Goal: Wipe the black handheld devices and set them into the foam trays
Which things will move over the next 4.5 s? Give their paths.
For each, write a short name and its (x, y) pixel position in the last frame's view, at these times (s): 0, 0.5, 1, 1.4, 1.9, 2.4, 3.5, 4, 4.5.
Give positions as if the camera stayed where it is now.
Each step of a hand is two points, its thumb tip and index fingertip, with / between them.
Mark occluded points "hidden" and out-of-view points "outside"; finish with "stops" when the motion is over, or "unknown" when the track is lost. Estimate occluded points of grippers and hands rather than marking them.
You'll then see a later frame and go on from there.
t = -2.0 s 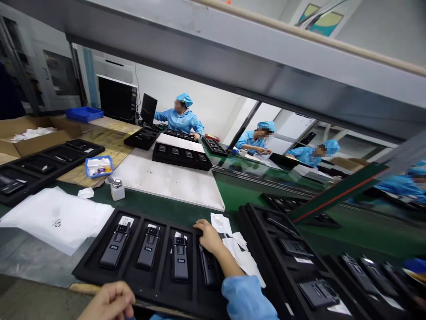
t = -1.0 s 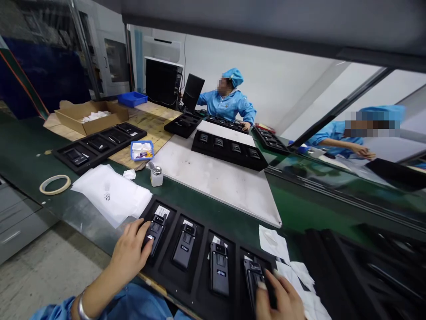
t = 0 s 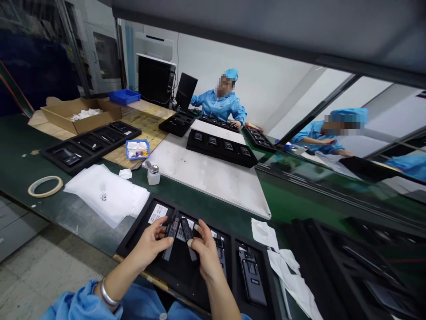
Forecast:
black handheld device: (170, 236) (184, 237) (188, 232) (188, 233) (187, 232) (186, 261) (177, 232) (182, 245) (183, 244)
black handheld device: (189, 238) (192, 241) (195, 235) (195, 236) (194, 235) (196, 265) (196, 247) (198, 254) (200, 251)
left hand: (173, 236)/(168, 217) (186, 241)/(183, 219) (187, 244)/(185, 219) (187, 246)/(186, 219) (187, 242)/(185, 218) (178, 273)/(185, 242) (177, 233)/(177, 220) (183, 232)/(187, 233) (182, 230)/(188, 230)
right hand: (190, 240)/(198, 219) (192, 245)/(198, 227) (191, 247)/(197, 226) (191, 250)/(198, 226) (192, 251)/(200, 231) (191, 280)/(200, 269) (202, 248)/(202, 237) (208, 238)/(197, 240) (206, 235)/(197, 237)

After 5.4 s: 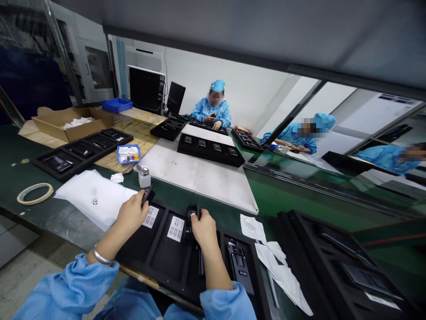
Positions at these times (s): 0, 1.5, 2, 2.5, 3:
black handheld device: (146, 199) (152, 213) stops
black handheld device: (192, 220) (182, 221) stops
black handheld device: (200, 260) (210, 245) (218, 247) (219, 249) (215, 245)
black handheld device: (240, 268) (239, 262) (239, 261) (228, 254) (221, 251)
left hand: (148, 204)/(148, 193) (217, 263)/(217, 230) (215, 258)/(212, 222) (219, 250)/(212, 225) (214, 243)/(211, 225)
right hand: (192, 214)/(194, 213) (235, 268)/(243, 256) (237, 267)/(245, 254) (233, 252)/(228, 239) (229, 251)/(223, 239)

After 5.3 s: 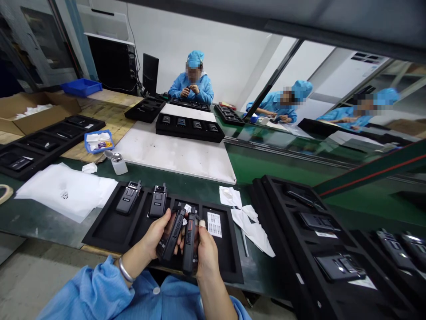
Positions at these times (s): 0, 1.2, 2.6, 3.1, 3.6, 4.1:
black handheld device: (171, 233) (180, 211) (192, 204) (188, 208) stops
black handheld device: (190, 242) hidden (215, 217) stops
small white wiping cloth: (250, 213) (250, 213) (250, 213) (249, 211) (236, 209) (181, 224)
left hand: (171, 210)/(186, 224) (173, 199)/(177, 202) (195, 206)/(192, 189) unknown

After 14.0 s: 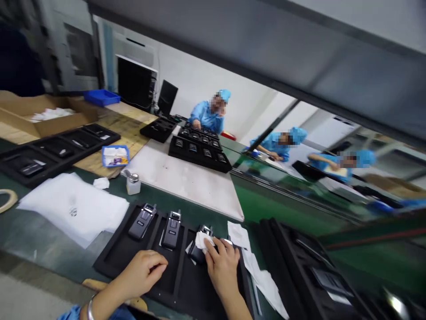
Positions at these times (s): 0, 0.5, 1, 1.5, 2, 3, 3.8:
black handheld device: (142, 221) (147, 217) (144, 232) (145, 249) (145, 249) (145, 246) (144, 244)
small white wiping cloth: (203, 241) (203, 239) (195, 242) (146, 237) (146, 236) (146, 229) (145, 227)
left hand: (163, 263)/(169, 269) (150, 221)/(147, 207) (147, 236)/(143, 208) (140, 254)/(129, 224) (139, 254)/(128, 225) (139, 253)/(131, 223) (138, 251)/(130, 220)
right hand: (209, 248)/(204, 239) (208, 248)/(203, 239) (198, 248)/(193, 237) (155, 234)/(140, 236) (156, 232)/(142, 233) (154, 231)/(140, 233) (152, 230)/(139, 232)

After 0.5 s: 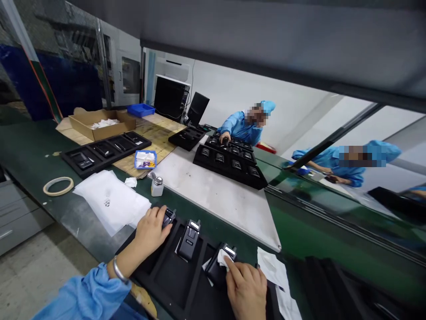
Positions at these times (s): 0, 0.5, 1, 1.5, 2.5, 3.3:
black handheld device: (166, 220) (162, 233) (160, 250) (161, 250) (161, 247) (161, 245)
small white wiping cloth: (224, 259) (213, 258) (162, 237) (163, 237) (163, 229) (163, 228)
left hand: (169, 223)/(167, 209) (164, 236)/(163, 208) (155, 253)/(150, 220) (154, 252)/(149, 220) (155, 251)/(152, 220) (154, 248)/(151, 216)
right hand: (228, 269)/(224, 258) (216, 265)/(211, 251) (171, 236)/(158, 234) (173, 234)/(159, 232) (171, 233)/(158, 231) (169, 231)/(157, 230)

